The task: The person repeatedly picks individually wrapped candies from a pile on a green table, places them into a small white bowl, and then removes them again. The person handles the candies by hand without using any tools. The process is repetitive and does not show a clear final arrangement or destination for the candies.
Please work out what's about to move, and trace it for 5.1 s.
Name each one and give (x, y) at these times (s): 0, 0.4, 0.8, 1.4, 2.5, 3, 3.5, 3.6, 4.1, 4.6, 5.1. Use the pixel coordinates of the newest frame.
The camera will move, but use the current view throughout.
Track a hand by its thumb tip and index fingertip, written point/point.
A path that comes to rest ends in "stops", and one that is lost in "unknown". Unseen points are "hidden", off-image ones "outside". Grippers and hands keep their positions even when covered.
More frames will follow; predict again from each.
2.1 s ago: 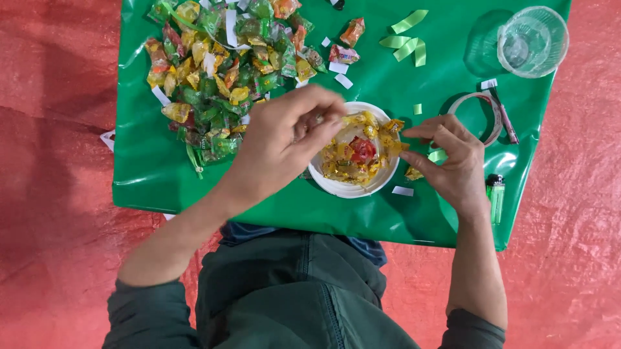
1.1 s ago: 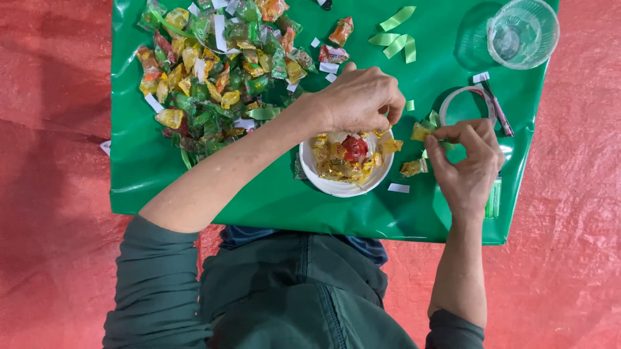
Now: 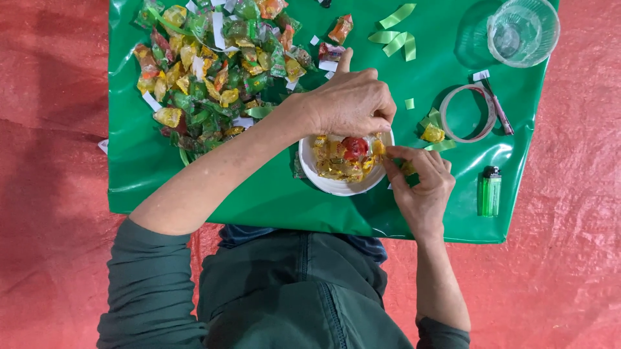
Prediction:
yellow wrapped candy: (433, 134) (433, 134) (433, 134) (433, 134) (433, 134) (433, 134) (441, 135) (444, 140) (371, 244) (370, 253) (378, 239)
left hand: (391, 125)/(379, 131) (385, 124)/(380, 131) (387, 125)/(378, 132) (379, 121)/(376, 132) (379, 125)/(378, 132) (384, 111)/(379, 127) (375, 59)/(382, 60) (355, 67)/(364, 64) (372, 257)/(376, 238) (372, 255)/(371, 247) (378, 241)/(375, 227)
right hand: (386, 157)/(389, 153) (384, 148)/(389, 145) (382, 147)/(387, 144) (387, 145)/(383, 144) (388, 146)/(384, 151) (471, 136)/(470, 138) (435, 137)/(447, 131) (441, 135)/(451, 139) (377, 257)/(382, 245) (374, 265)/(382, 252) (379, 250)/(380, 221)

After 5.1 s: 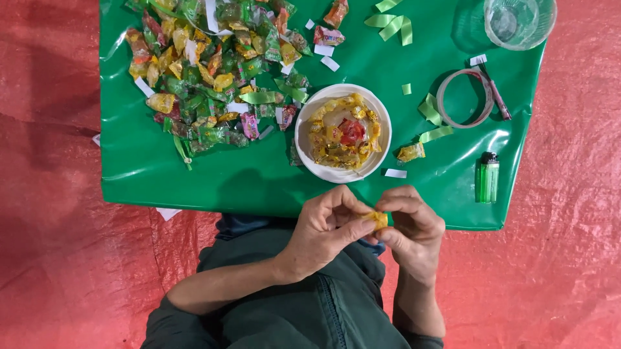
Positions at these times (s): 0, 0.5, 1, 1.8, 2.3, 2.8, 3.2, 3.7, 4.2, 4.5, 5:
yellow wrapped candy: (376, 220) (379, 221) (385, 229) (379, 138) (372, 134) stops
left hand: (377, 225)/(374, 212) (373, 217)/(379, 207) (380, 233)/(381, 205) (397, 107)/(411, 92) (407, 98)/(422, 86) (406, 95)/(420, 87) (395, 96)/(413, 82) (345, 83)/(375, 64) (223, 66)/(260, 33) (142, 54)/(183, 28) (236, 23)/outside
right hand: (377, 235)/(378, 207) (384, 228)/(384, 205) (378, 245)/(383, 216) (379, 140)/(386, 128) (371, 135)/(379, 119) (366, 139)/(374, 119) (382, 137)/(389, 125) (404, 129)/(409, 121) (433, 142)/(435, 140) (453, 146)/(447, 143) (472, 153)/(458, 150)

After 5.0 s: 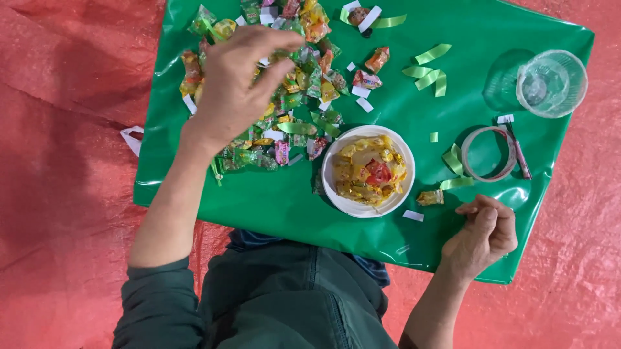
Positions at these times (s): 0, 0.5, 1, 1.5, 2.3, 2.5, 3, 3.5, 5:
yellow wrapped candy: (329, 91) (333, 95) (338, 101) (344, 107) (421, 205) (432, 214) (416, 188) (390, 163) (370, 153)
left hand: (293, 62)/(299, 40) (334, 95)/(340, 72) (341, 79)/(340, 78) (331, 101)/(332, 98) (394, 198)/(405, 194) (412, 204)/(419, 199) (397, 187)/(398, 184) (362, 151)/(378, 149) (358, 155)/(378, 138)
right hand: (495, 206)/(481, 200) (489, 203)/(474, 198) (484, 202)/(470, 197) (485, 202)/(470, 197) (458, 237)/(473, 206) (448, 239)/(457, 218) (435, 188)/(446, 187) (405, 163)/(408, 167) (381, 154)/(381, 153)

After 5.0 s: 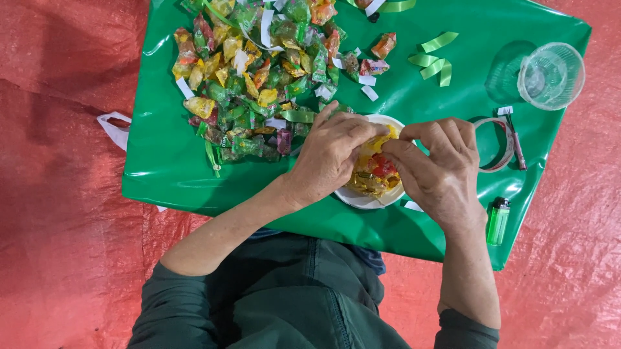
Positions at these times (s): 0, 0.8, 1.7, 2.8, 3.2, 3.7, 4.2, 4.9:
yellow wrapped candy: (267, 97) (267, 97) (267, 97) (267, 96) (308, 121) (376, 218) (375, 256) (369, 271)
left hand: (362, 146)/(385, 129) (360, 144)/(386, 130) (344, 144)/(347, 119) (269, 101)/(256, 88) (300, 123)/(295, 122) (366, 207)/(351, 217) (371, 241)/(366, 247) (361, 270)/(354, 277)
right hand: (391, 146)/(389, 144) (390, 149)/(387, 143) (459, 181)/(459, 180) (461, 192)/(462, 192) (463, 197)/(464, 198) (409, 241)/(418, 229) (384, 268)/(391, 259) (381, 273)/(380, 265)

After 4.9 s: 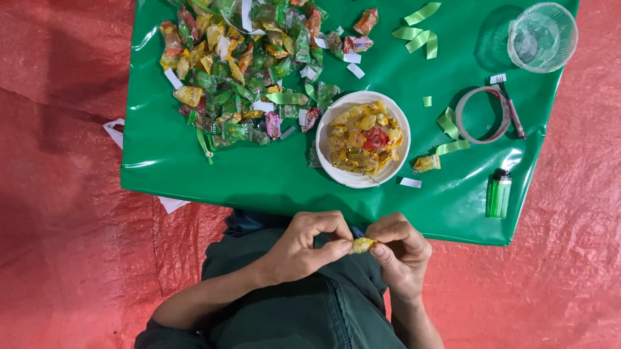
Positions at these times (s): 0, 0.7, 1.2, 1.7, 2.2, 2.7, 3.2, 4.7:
yellow wrapped candy: (362, 245) (370, 237) (370, 222) (361, 224) (385, 156) (352, 123) stops
left hand: (353, 244)/(347, 251) (356, 232)/(358, 248) (355, 219)/(358, 222) (345, 217)/(344, 228) (315, 144)/(327, 125) (327, 136)/(334, 91) (332, 138)/(342, 92) (340, 146)/(354, 105)
right hand: (374, 246)/(374, 239) (383, 236)/(378, 231) (383, 216)/(377, 212) (378, 227)/(381, 222) (401, 154)/(405, 160) (370, 109)/(367, 119) (370, 107)/(359, 118) (423, 117)/(424, 117)

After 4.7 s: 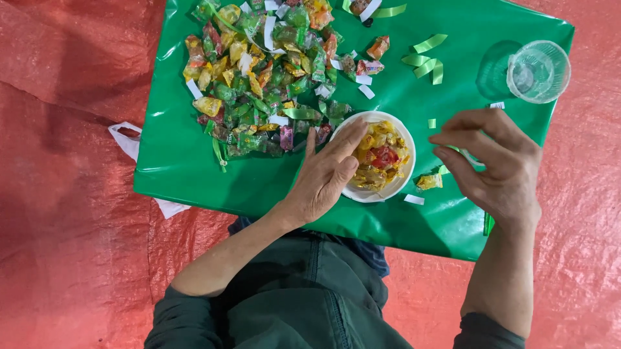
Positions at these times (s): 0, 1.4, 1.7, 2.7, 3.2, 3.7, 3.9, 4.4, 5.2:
yellow wrapped candy: (208, 107) (208, 107) (208, 107) (191, 107) (287, 141) (369, 245) (382, 250) (377, 246) (308, 186)
left hand: (354, 162)/(366, 124) (339, 169)/(348, 127) (281, 166)/(282, 127) (187, 115)/(193, 99) (288, 155)/(287, 128) (364, 251)/(370, 232) (376, 251)/(372, 246) (371, 237)/(365, 239) (314, 189)/(310, 175)
right hand: (433, 140)/(434, 140) (465, 197)/(462, 193) (461, 205)/(465, 191) (461, 196)/(457, 191) (465, 203)/(462, 196) (376, 265)/(377, 235) (378, 255)/(380, 247) (387, 251)/(383, 239) (405, 226)/(399, 219)

